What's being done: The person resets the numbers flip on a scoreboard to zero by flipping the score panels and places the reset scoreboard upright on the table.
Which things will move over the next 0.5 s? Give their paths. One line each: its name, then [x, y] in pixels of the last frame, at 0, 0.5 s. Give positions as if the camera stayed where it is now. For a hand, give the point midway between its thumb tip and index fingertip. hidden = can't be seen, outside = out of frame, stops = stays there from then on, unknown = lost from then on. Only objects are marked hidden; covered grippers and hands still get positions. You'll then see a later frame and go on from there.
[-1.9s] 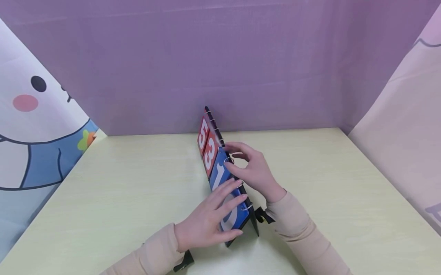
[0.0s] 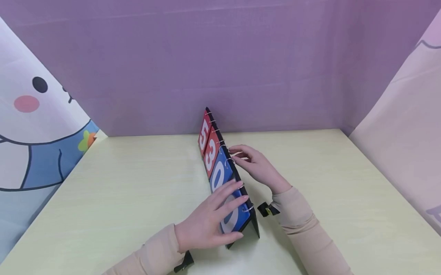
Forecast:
left hand: [244, 214] [245, 185]

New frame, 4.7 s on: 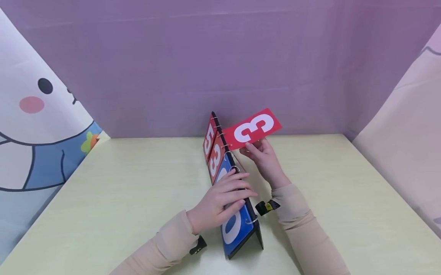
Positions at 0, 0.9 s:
red 3/2 number card: [252, 128] [214, 114]
right hand: [246, 137] [222, 138]

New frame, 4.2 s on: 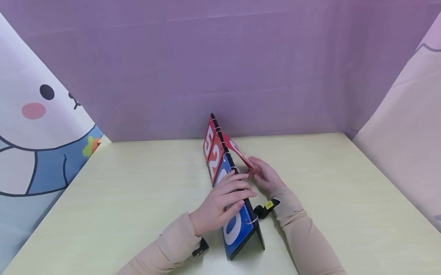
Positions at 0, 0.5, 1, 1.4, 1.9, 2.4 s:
red 2/1 number card: [238, 151] [239, 159] [240, 160] [242, 155] [248, 141] [249, 137]
right hand: [248, 159] [245, 161] [245, 157] [250, 153] [266, 136] [271, 129]

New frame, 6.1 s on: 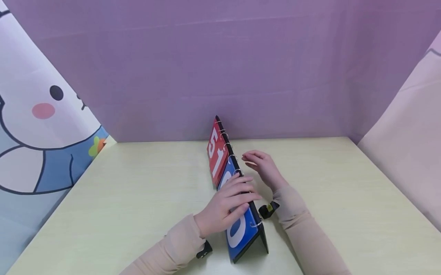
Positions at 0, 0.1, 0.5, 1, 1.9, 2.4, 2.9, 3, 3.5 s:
red 1/0 number card: hidden hidden hidden hidden [236, 147] [242, 150] [244, 143] [245, 140] [247, 123]
right hand: [243, 155] [245, 157] [248, 161] [248, 158] [251, 160] [255, 155] [259, 142] [261, 137] [262, 107]

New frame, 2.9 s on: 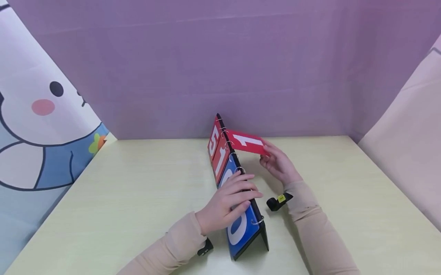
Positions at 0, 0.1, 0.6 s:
red 1/0 number card: [246, 143] [247, 140] [249, 123]
right hand: [261, 142] [263, 137] [265, 108]

